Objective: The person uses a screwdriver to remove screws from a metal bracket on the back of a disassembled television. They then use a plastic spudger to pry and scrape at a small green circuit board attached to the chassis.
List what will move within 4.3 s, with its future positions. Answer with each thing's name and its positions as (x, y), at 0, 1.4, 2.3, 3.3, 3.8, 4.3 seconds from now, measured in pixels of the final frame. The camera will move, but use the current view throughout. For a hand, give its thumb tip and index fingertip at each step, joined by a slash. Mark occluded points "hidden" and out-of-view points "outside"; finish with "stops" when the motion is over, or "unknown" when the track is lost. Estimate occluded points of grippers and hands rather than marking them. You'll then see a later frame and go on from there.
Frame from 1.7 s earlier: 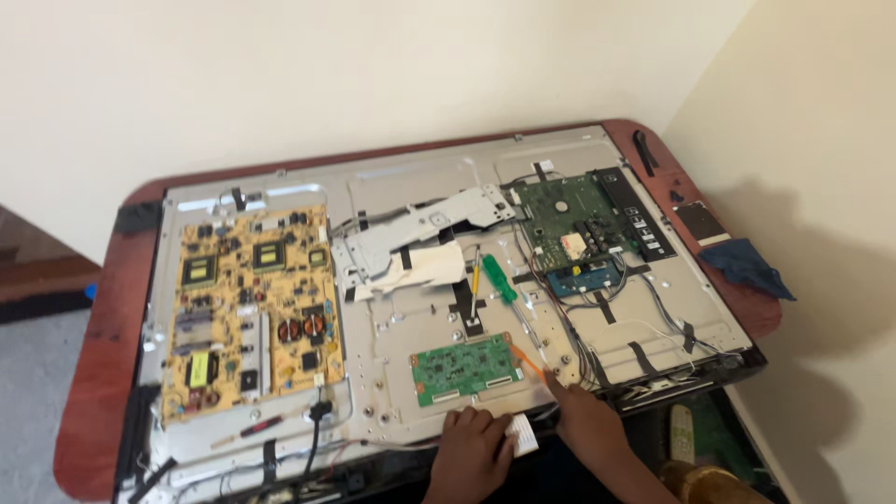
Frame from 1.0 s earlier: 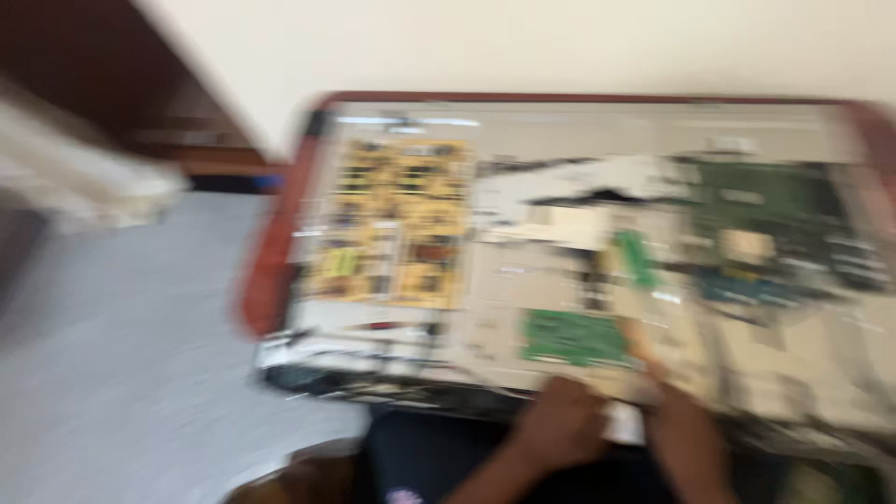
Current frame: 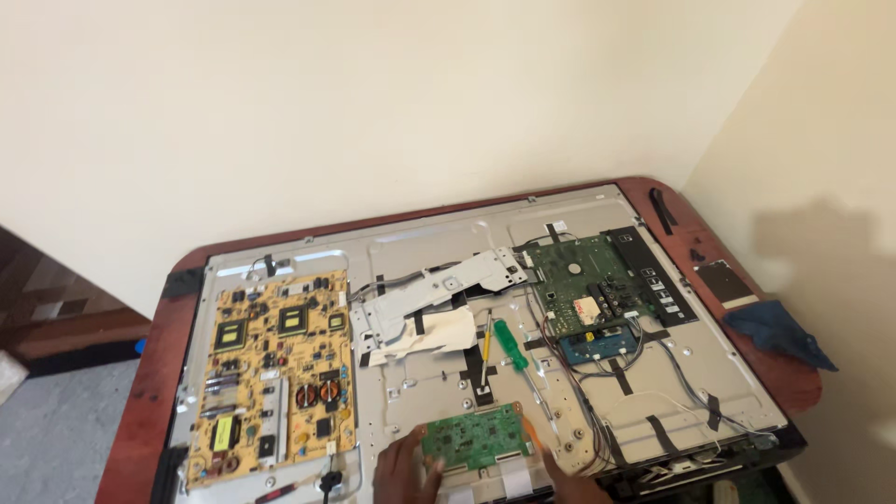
orange toothbrush: (535, 438) (523, 418) (531, 432) (522, 441) (509, 436) (500, 429)
left hand: (437, 463)/(415, 429) (443, 451)/(411, 404) stops
right hand: (548, 474)/(537, 434) (536, 457)/(533, 423) (543, 472)/(535, 432) (536, 481)/(527, 437) (532, 481)/(520, 442) (521, 481)/(511, 444)

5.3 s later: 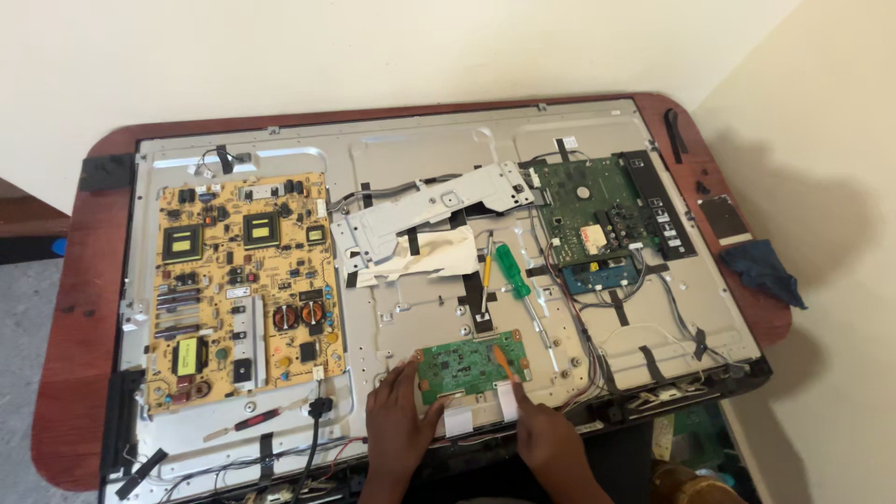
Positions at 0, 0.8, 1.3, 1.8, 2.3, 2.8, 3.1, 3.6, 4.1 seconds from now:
orange toothbrush: (510, 374) (511, 359) (514, 350) (528, 377) (526, 389) (500, 382) (489, 383) (521, 368) (503, 374)
left hand: (444, 401)/(411, 360) (441, 401)/(410, 358) (442, 402)/(409, 361) (439, 401)/(409, 361) (444, 405)/(414, 342) (445, 406)/(421, 349) stops
right hand: (520, 417)/(513, 374) (519, 419)/(518, 363) (528, 411)/(523, 359) (537, 416)/(533, 372) (533, 439)/(533, 398) (520, 436)/(513, 393) (513, 440)/(502, 397) (517, 441)/(508, 393) (513, 433)/(500, 386)

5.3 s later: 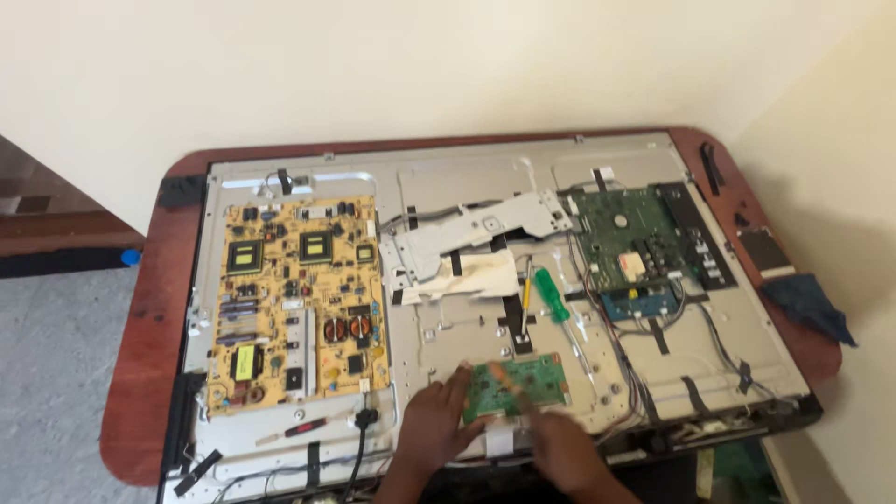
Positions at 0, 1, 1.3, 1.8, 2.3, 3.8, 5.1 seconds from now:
orange toothbrush: (514, 388) (596, 420) (578, 410) (583, 410) (571, 405) (581, 403) (485, 391)
left hand: (485, 421)/(463, 361) (556, 486)/(567, 452) (556, 492)/(562, 452) (555, 477)/(564, 449) (556, 476)/(565, 449) (552, 478)/(563, 449) (497, 411)/(498, 399)
right hand: (535, 430)/(520, 383) (622, 428)/(602, 405) (609, 414)/(587, 397) (610, 415)/(594, 399) (599, 410)/(587, 398) (607, 409)/(596, 397) (512, 443)/(503, 411)

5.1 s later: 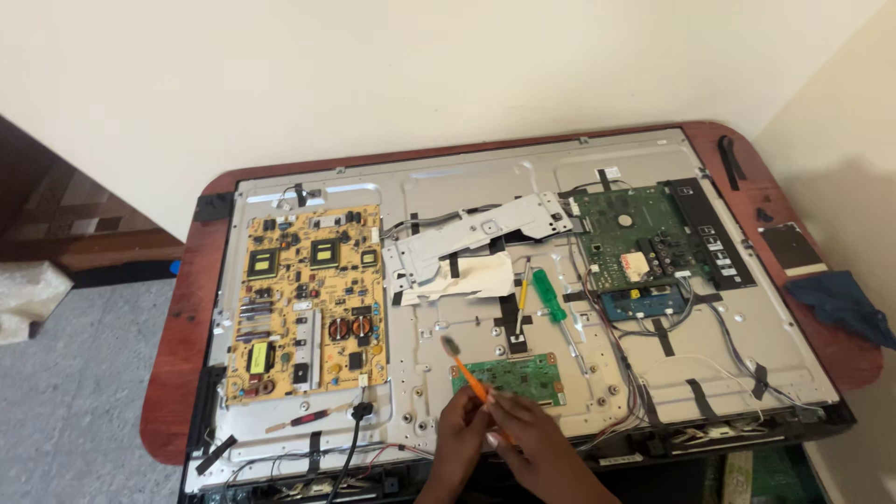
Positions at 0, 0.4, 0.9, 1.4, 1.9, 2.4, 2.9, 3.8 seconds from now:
orange toothbrush: (476, 386) (481, 394) (454, 421) (444, 430) (444, 421) (438, 415) (446, 422) (457, 423)
left hand: (490, 407)/(493, 395) (450, 424)/(458, 392) (414, 447)/(432, 417) (392, 449)/(421, 416) (396, 439)/(419, 410) (389, 438)/(415, 407) (397, 446)/(423, 414) (412, 444)/(430, 411)
right hand: (497, 436)/(491, 405) (500, 467)/(493, 431) (509, 477)/(506, 470) (509, 474)/(508, 469) (514, 471)/(512, 465) (512, 473)/(510, 469) (510, 476)/(506, 470) (506, 479)/(504, 469)

